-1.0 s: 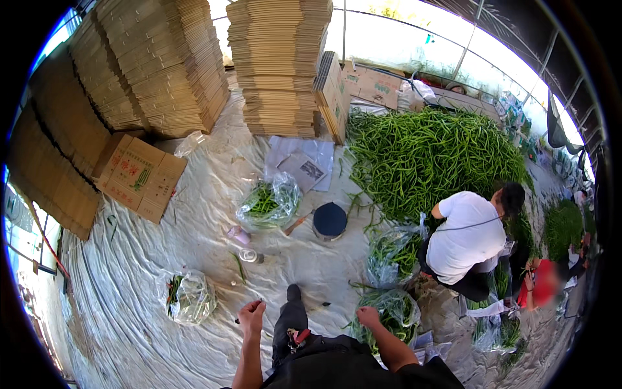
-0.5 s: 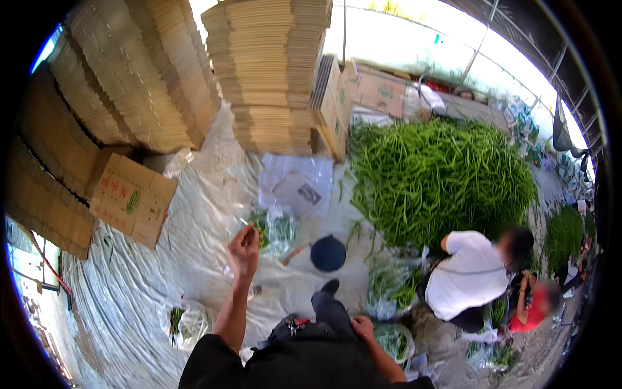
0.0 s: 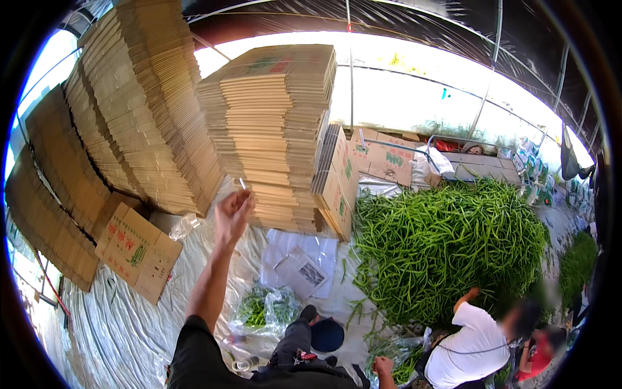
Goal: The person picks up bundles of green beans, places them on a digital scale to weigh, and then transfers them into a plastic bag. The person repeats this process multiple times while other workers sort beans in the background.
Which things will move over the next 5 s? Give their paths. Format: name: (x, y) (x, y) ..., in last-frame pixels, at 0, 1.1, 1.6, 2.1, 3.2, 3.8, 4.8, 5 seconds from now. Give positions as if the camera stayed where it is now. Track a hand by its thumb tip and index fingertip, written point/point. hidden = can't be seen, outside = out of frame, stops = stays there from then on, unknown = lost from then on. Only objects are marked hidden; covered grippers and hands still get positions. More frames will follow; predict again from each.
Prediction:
white cigarette: (242, 184) hidden hidden hidden hidden (324, 247) hidden hidden
left hand: (254, 195)/(253, 190) (307, 100)/(315, 103) (289, 171)/(379, 200) (315, 200)/(416, 252) (324, 255)/(368, 339) (321, 249)/(327, 251) (307, 320)/(307, 314) (305, 319)/(303, 314)
right hand: (379, 357)/(377, 359) (356, 323)/(356, 327) (365, 333)/(364, 335) (359, 352)/(359, 355) (347, 364)/(346, 366) (346, 352)/(348, 354) (346, 244)/(331, 245) (314, 276)/(314, 277)

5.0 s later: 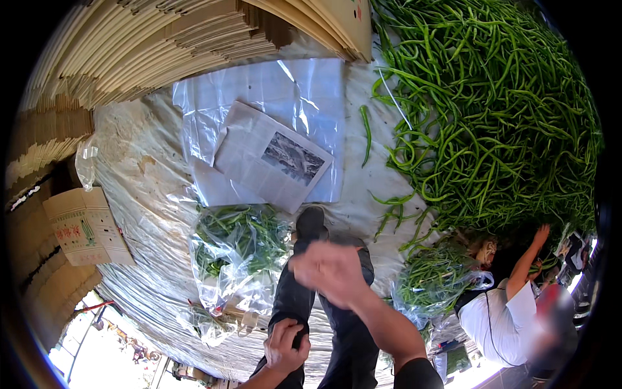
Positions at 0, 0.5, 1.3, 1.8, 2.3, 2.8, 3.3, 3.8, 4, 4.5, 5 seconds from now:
folded newspaper sheet: (273, 157) (271, 157) (351, 295) (412, 366) (382, 384) outside outside outside outside outside outside
left hand: (305, 336)/(301, 328) (301, 339)/(296, 335) (315, 340)/(302, 325) outside outside outside outside outside outside outside outside
right hand: (304, 272)/(303, 270) (306, 176)/(304, 187) (362, 334)/(367, 324) outside outside outside outside outside outside outside outside

